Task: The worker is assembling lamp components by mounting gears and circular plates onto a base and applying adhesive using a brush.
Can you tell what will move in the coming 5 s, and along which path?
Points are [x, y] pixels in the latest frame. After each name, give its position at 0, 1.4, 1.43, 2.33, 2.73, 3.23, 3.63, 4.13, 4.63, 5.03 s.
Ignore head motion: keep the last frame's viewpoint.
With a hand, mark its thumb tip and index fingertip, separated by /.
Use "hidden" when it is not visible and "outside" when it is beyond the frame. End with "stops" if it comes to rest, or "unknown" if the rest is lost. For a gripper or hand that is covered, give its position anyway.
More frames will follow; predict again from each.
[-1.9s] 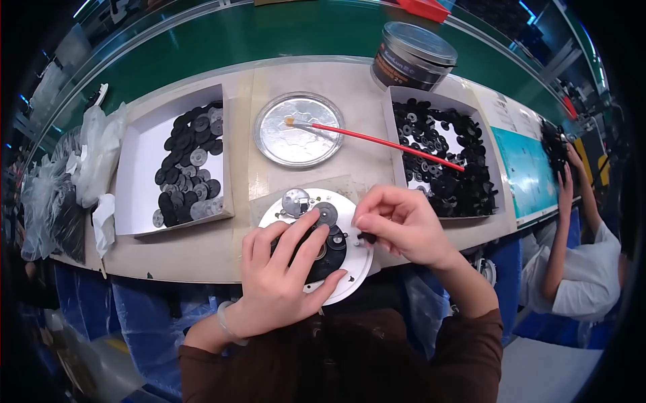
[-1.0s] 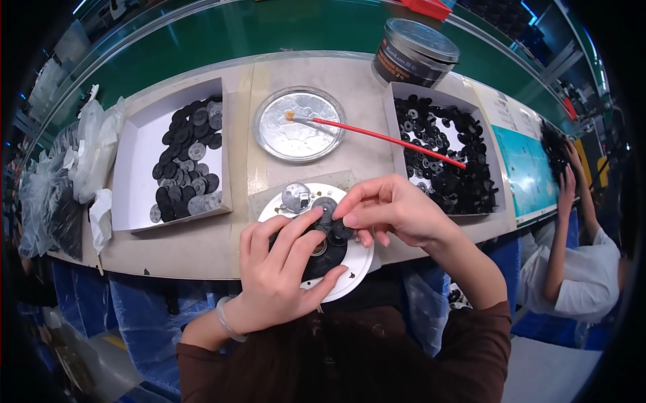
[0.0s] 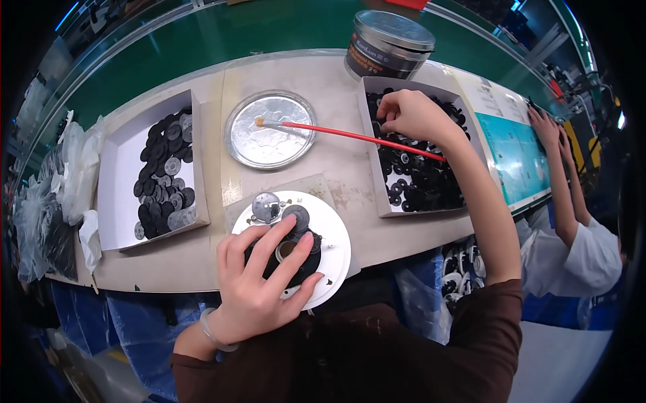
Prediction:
small black plastic gear: hidden [231, 166] [232, 165] [230, 160] [229, 158] [241, 160] [256, 163] [320, 226] [313, 221] [313, 226]
left hand: [303, 275]/[305, 243] [313, 273]/[311, 240] [313, 274]/[312, 240] [316, 270]/[314, 239] [315, 270]/[314, 239] [315, 272]/[314, 241] [314, 272]/[314, 239] [314, 275]/[312, 240] stops
right hand: [387, 127]/[389, 116] [249, 171]/[237, 162] [244, 169]/[233, 161] [244, 155]/[237, 152] [240, 151]/[233, 150] [235, 148]/[230, 145] [259, 167]/[257, 160] [328, 225]/[330, 222] [325, 224]/[334, 225] [317, 230]/[332, 232]

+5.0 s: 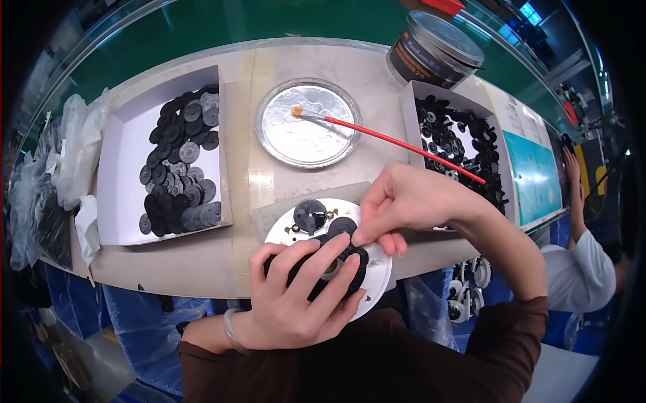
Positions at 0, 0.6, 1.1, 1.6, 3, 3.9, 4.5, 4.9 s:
crumpled white tissue: [87, 226] [87, 226] [87, 226] [88, 209] [286, 302] [381, 352] [279, 393] [397, 337]
left hand: [348, 289]/[354, 262] [351, 286]/[351, 258] [154, 251]/[112, 227] [94, 221]/[90, 223] [281, 294]/[339, 326] [412, 360]/[452, 292] outside/[470, 218] [449, 377]/[482, 264]
right hand: [359, 242]/[374, 245] [481, 150]/[402, 151] [499, 218]/[444, 182] [487, 234]/[442, 207] [302, 356]/[296, 329] [401, 365]/[393, 329] outside/[315, 393] [451, 354]/[435, 333]

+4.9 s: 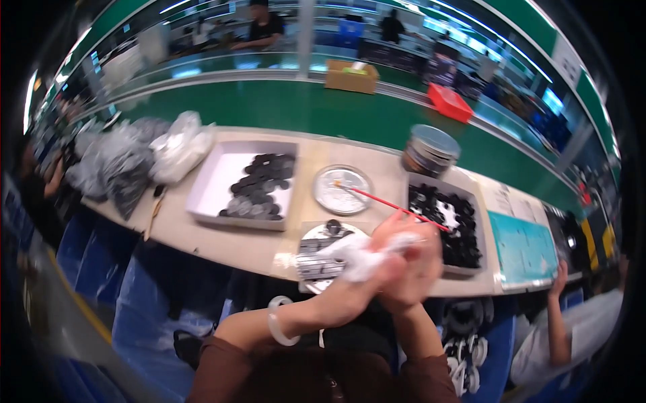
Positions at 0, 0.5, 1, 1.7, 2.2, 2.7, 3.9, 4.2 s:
red-handled brush: [394, 206] [394, 206] [394, 206] [390, 172] [393, 147] [405, 170] [418, 270] [431, 273]
crumpled white tissue: [368, 254] [372, 257] [158, 187] [166, 190] stops
left hand: [389, 250]/[410, 221] [356, 262]/[356, 225] [151, 180]/[137, 179] [317, 254]/[325, 236] [346, 290]/[357, 251] [351, 292]/[356, 259] [347, 283]/[347, 259] [349, 283]/[347, 258]
right hand: [392, 249]/[385, 241] [365, 247]/[360, 254] [444, 230]/[444, 211] [435, 175]/[440, 165] [369, 156]/[370, 158] [382, 169]/[383, 167] [416, 292]/[424, 276] [423, 292]/[429, 280]

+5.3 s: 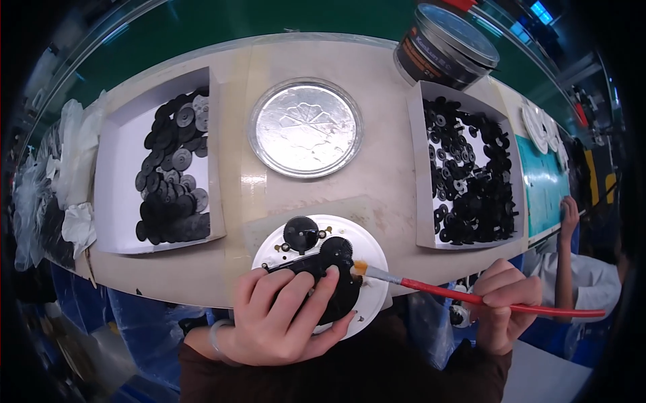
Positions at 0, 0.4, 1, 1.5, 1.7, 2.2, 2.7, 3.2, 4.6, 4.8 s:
white round lamp base with black housing: [320, 277] [320, 277] [326, 264] [283, 59] [272, 29] [227, 16] [189, 19] stops
white round lamp base with black housing: hidden hidden hidden hidden hidden hidden [470, 303] [466, 304] [464, 267] [361, 278]
red-handled brush: [478, 299] [490, 309] [404, 131] stops
left hand: [337, 311]/[328, 275] [341, 309]/[332, 273] [333, 314]/[321, 290] [282, 57]/[269, 50] [273, 23]/[262, 20] outside [222, 210]/[226, 214] [169, 179]/[172, 181] [403, 343]/[408, 350] [374, 320]/[364, 315]
right hand: [499, 309]/[495, 296] [503, 318]/[500, 304] [513, 176]/[497, 154] [531, 231]/[525, 220] [544, 257]/[537, 251] [523, 277]/[507, 287] [450, 285]/[451, 284] [474, 304]/[466, 302] [494, 309]/[487, 282] [410, 311]/[398, 289]

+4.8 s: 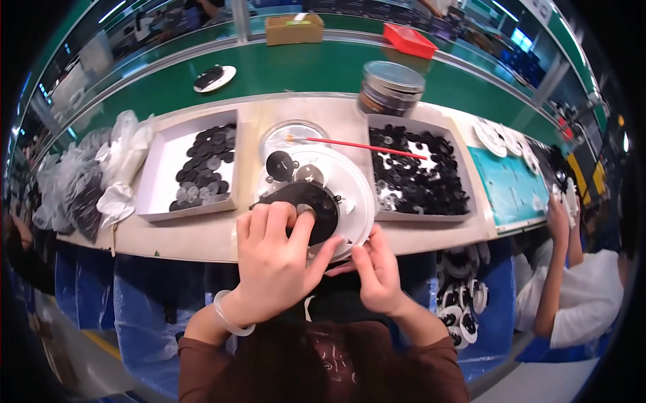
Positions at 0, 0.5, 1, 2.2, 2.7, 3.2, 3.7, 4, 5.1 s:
white round lamp base with black housing: [313, 204] [296, 224] [298, 236] stops
black plastic gear: hidden hidden hidden hidden hidden hidden [422, 126] [359, 184] [319, 227]
left hand: [327, 243]/[313, 219] [311, 247]/[295, 231] [324, 255]/[304, 245] [318, 260]/[301, 232] [315, 260]/[310, 222] [314, 260]/[304, 222] [314, 258]/[304, 220] [313, 261]/[305, 221] [313, 262]/[298, 237]
right hand: [358, 244]/[347, 230] [331, 206]/[325, 186] [328, 196]/[318, 187] [316, 210]/[329, 217] [335, 200]/[346, 212] [430, 144]/[428, 139] [425, 121]/[422, 119] [366, 188]/[351, 170] [320, 223]/[321, 223]

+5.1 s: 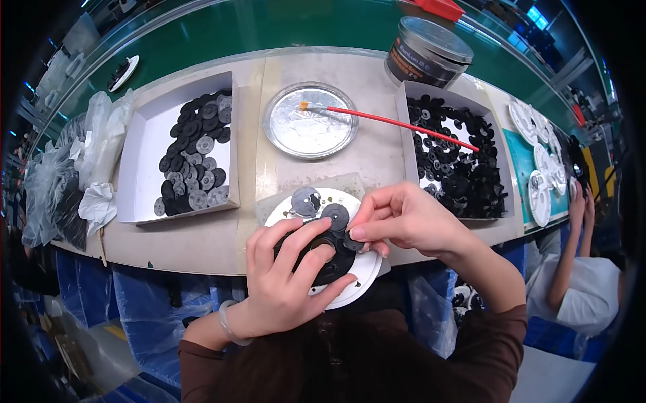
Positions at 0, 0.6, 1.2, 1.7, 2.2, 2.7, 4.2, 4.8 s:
red-handled brush: [392, 122] [392, 122] [392, 122] [392, 122] [392, 122] [392, 122] [398, 108] [401, 79]
small black plastic gear: hidden hidden hidden [438, 175] [372, 213] [347, 234] hidden hidden
left hand: [340, 274]/[326, 253] [341, 277]/[327, 255] [340, 275]/[343, 240] [338, 273]/[343, 239] [339, 274]/[340, 242] [339, 277]/[339, 248] stops
right hand: [354, 235]/[355, 233] [349, 240]/[351, 235] [463, 177]/[459, 167] [443, 183]/[443, 169] [379, 210]/[369, 201] [352, 234]/[360, 236] [475, 127]/[476, 114] [344, 85]/[345, 94]

